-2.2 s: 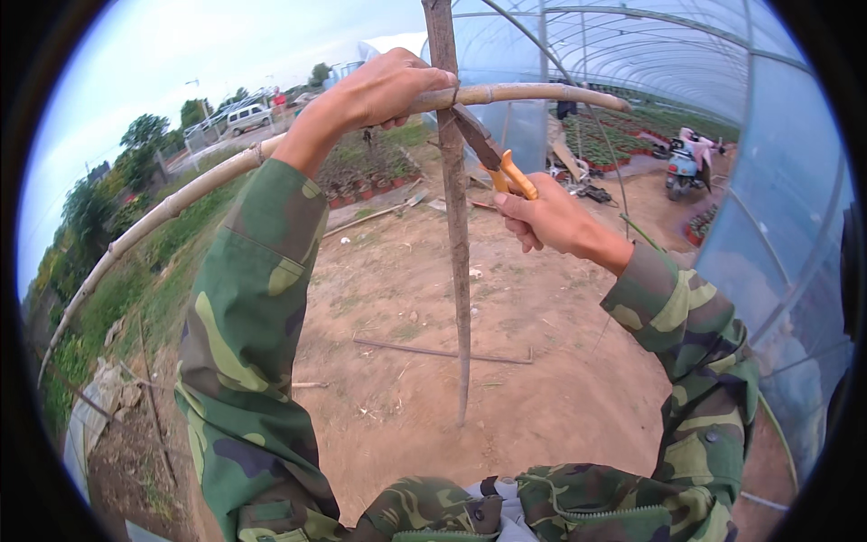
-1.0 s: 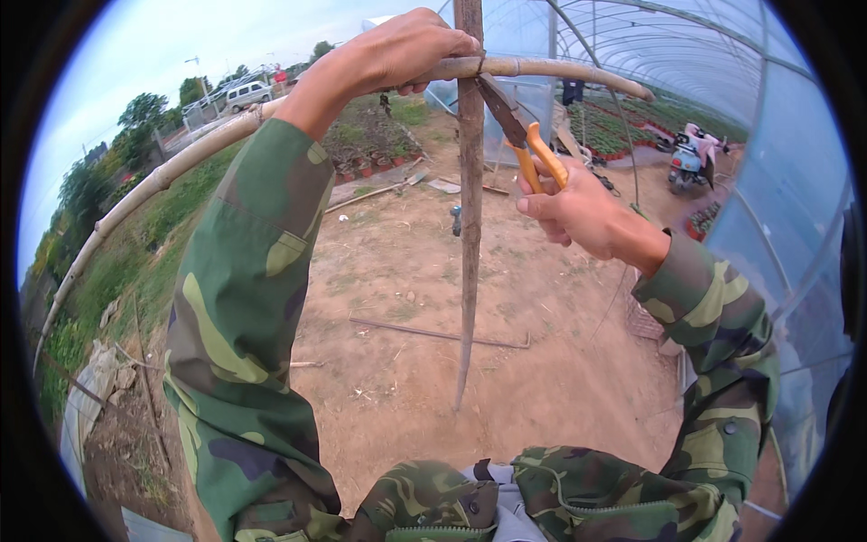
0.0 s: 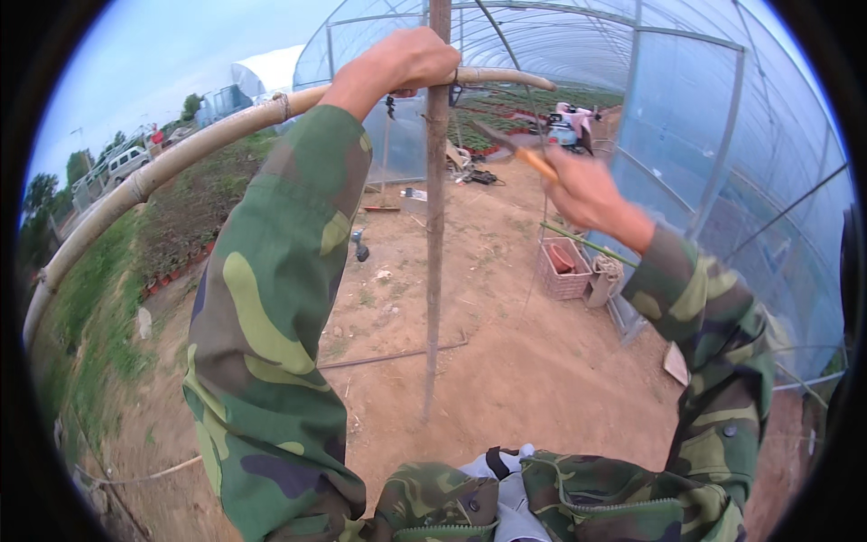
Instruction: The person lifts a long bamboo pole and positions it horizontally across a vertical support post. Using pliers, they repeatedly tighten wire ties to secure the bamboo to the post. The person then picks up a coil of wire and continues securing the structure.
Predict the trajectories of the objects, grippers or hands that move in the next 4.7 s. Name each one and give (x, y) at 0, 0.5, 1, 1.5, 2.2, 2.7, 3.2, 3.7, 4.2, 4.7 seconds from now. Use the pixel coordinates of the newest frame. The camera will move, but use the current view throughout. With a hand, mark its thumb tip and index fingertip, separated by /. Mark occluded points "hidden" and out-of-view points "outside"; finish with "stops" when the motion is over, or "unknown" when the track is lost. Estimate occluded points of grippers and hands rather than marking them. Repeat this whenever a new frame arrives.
orange-handled pliers: (523, 152) (502, 178) (481, 162) (432, 161) (434, 164) (459, 178) (519, 72) (512, 46) (516, 4) outside
left hand: (433, 66)/(425, 71) (468, 78)/(461, 27) (486, 78)/(474, 43) (454, 50)/(418, 25) (441, 51)/(376, 44) (406, 75)/(417, 42) (384, 122)/(371, 103) (356, 86)/(360, 89) (361, 76)/(365, 79) (365, 85)/(368, 86)
right hand: (545, 178)/(547, 170) (506, 205)/(493, 218) (474, 188)/(467, 193) (423, 203)/(425, 192) (427, 197)/(435, 187) (464, 199)/(462, 213) (533, 94)/(531, 84) (554, 54)/(536, 49) (545, 27)/(540, 20) (536, 9)/(536, 11)

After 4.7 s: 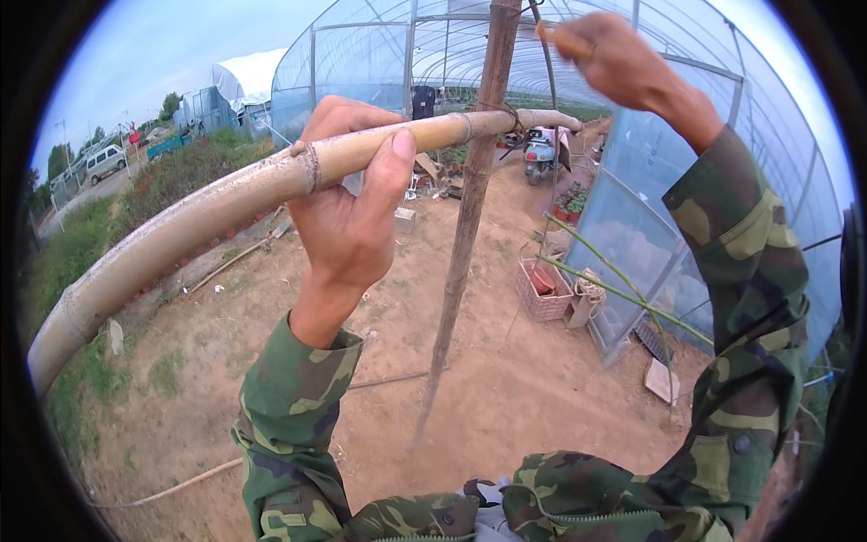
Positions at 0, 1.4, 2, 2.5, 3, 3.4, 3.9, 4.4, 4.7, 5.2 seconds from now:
orange-handled pliers: (553, 35) (527, 223) (505, 209) (466, 177) (465, 154) (459, 215) (394, 226) (405, 205) (404, 203) (396, 212)
left hand: (403, 133)/(402, 133) (410, 167)/(407, 203) (489, 125)/(452, 112) (458, 130)/(424, 116) (454, 144)/(429, 122) (453, 139)/(430, 103) (438, 143)/(418, 123) (464, 151)/(430, 123) (462, 139)/(438, 85) (461, 153)/(463, 91)
right hand: (576, 55)/(575, 57) (551, 281)/(513, 273) (538, 265)/(513, 257) (501, 212)/(493, 219) (505, 160)/(495, 162) (484, 254)/(467, 251) (421, 290)/(385, 277) (417, 262)/(383, 229) (417, 254)/(377, 216) (389, 242)/(356, 209)

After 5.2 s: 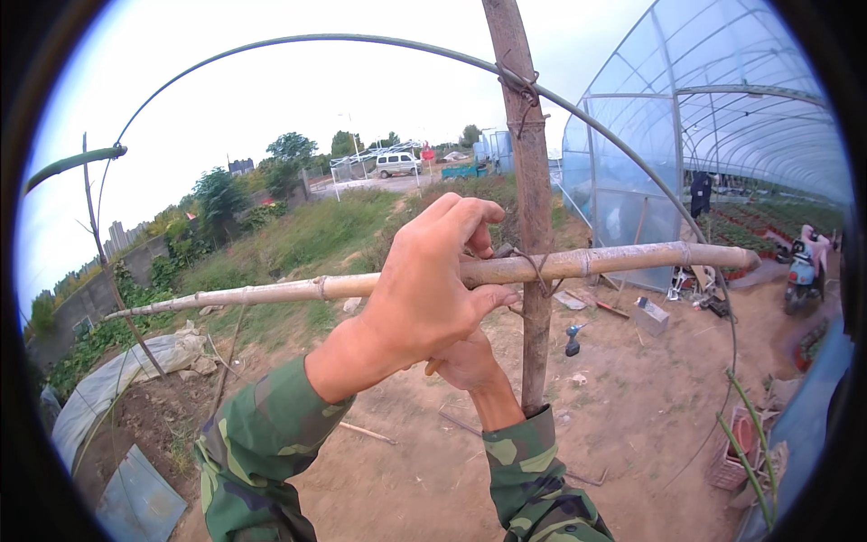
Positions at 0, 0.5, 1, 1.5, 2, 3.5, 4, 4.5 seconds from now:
orange-handled pliers: (454, 325) (467, 329) (468, 332) (482, 324) (479, 381) outside outside outside
left hand: (496, 289)/(498, 218) (491, 292)/(488, 221) (513, 291)/(471, 252) (512, 270)/(478, 244) (496, 276)/(463, 248) unknown
right hand: (426, 346)/(412, 310) (430, 346)/(424, 344) (439, 358)/(428, 368) (456, 358)/(453, 375) (460, 411)/(446, 419) outside outside outside/(707, 537)

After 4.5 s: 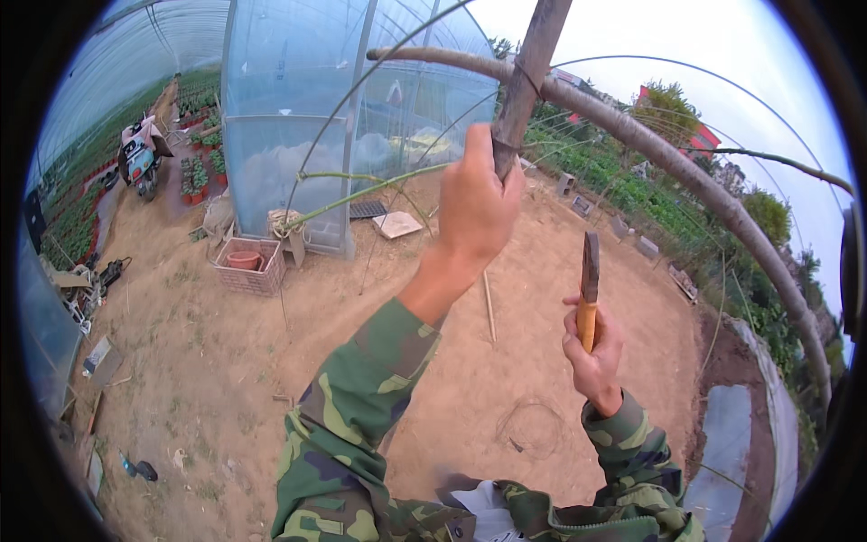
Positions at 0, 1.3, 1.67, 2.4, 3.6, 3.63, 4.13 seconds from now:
orange-handled pliers: (588, 301) (590, 196) (600, 195) (556, 188) (567, 234) (565, 261) (436, 399)
left hand: (516, 158)/(497, 145) (524, 189)/(506, 166) (521, 194)/(505, 176) (518, 201)/(501, 174) (500, 190)/(485, 166) (501, 188)/(485, 165) (492, 165)/(477, 148)
right hand: (569, 337)/(567, 302) (571, 273)/(572, 255) (576, 262)/(573, 243) (555, 267)/(546, 254) (553, 285)/(553, 285) (545, 303)/(546, 304) (437, 427)/(439, 425)

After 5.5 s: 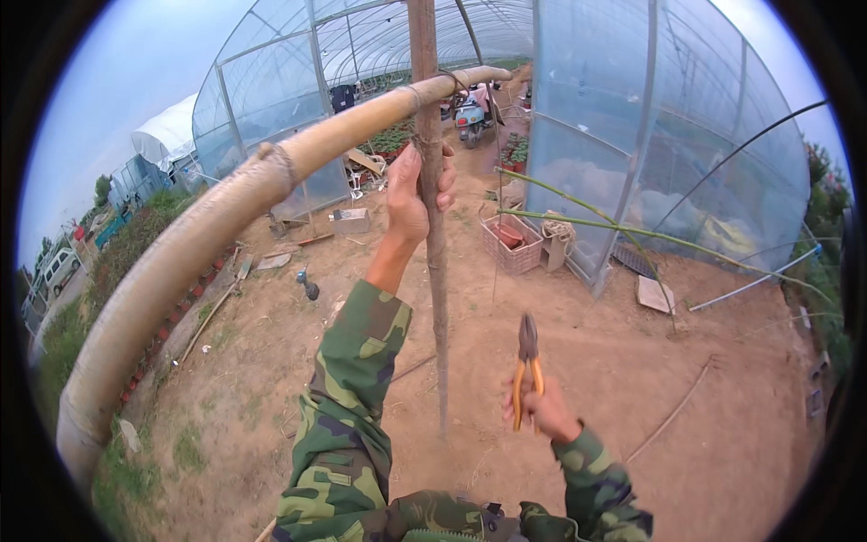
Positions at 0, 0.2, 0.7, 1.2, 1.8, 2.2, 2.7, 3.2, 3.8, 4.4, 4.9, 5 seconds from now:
orange-handled pliers: (527, 362) (479, 265) (441, 196) (447, 221) (527, 397) (513, 422) (519, 432) (564, 428) (578, 477) (567, 473) (581, 469) (586, 469)
left hand: (410, 148)/(445, 152) (408, 146)/(447, 153) (401, 150)/(438, 153) (362, 168)/(401, 169) (393, 356)/(398, 357) (499, 396)/(498, 394) (462, 413)/(465, 411) (489, 432)/(492, 432) (487, 448)/(489, 449) (507, 439)/(507, 440) (559, 416)/(557, 418) (568, 420)/(566, 421)
right hand: (524, 403)/(505, 383) (503, 346)/(447, 312) (481, 254)/(435, 251) (478, 241)/(477, 235) (532, 414)/(517, 411) (529, 439)/(507, 433) (542, 456)/(511, 452) (558, 441)/(553, 437) (568, 485)/(564, 477) (557, 479)/(554, 470) (572, 468)/(571, 460) (576, 469)/(576, 460)

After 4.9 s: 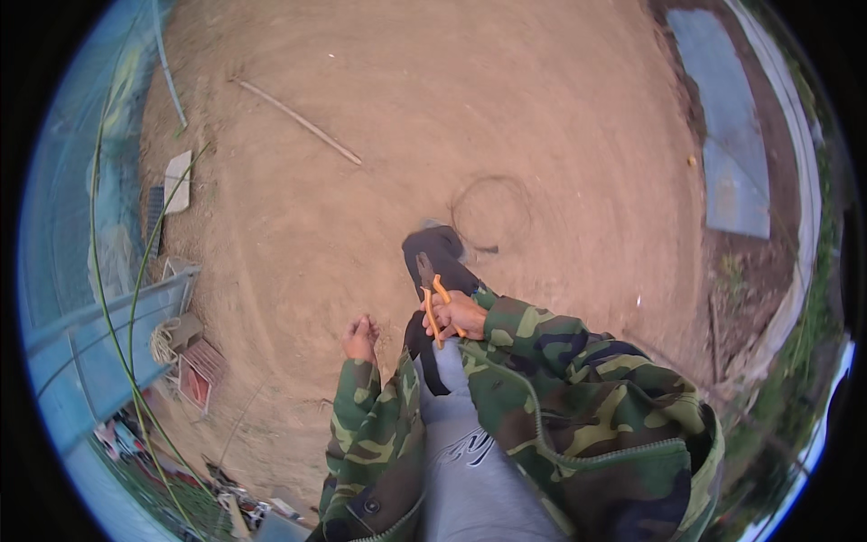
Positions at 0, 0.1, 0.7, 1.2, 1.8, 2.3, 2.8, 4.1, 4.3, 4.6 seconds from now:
orange-handled pliers: (432, 290) (432, 288) (475, 277) (505, 266) (526, 242) (442, 223) (435, 229) (392, 206) (367, 177) (322, 165)
coil of thin wire: (493, 214) (493, 214) (493, 214) (493, 214) (399, 174) (397, 179) (395, 201) (414, 242) (418, 250) (384, 238)
left hand: (361, 317)/(362, 315) (360, 303)/(362, 301) (392, 279)/(394, 279) (459, 226)/(460, 227) (494, 163)/(493, 161) (402, 236)/(407, 229) (379, 253)/(386, 241) (351, 257)/(353, 238) (341, 243)/(342, 224) (303, 243)/(300, 222)
right hand: (437, 319)/(421, 307) (440, 319)/(422, 307) (467, 305)/(460, 291) (494, 285)/(490, 270) (514, 264)/(509, 247) (460, 245)/(442, 234) (462, 246)/(440, 237) (411, 232)/(418, 225) (401, 206)/(403, 193) (354, 185)/(356, 171)

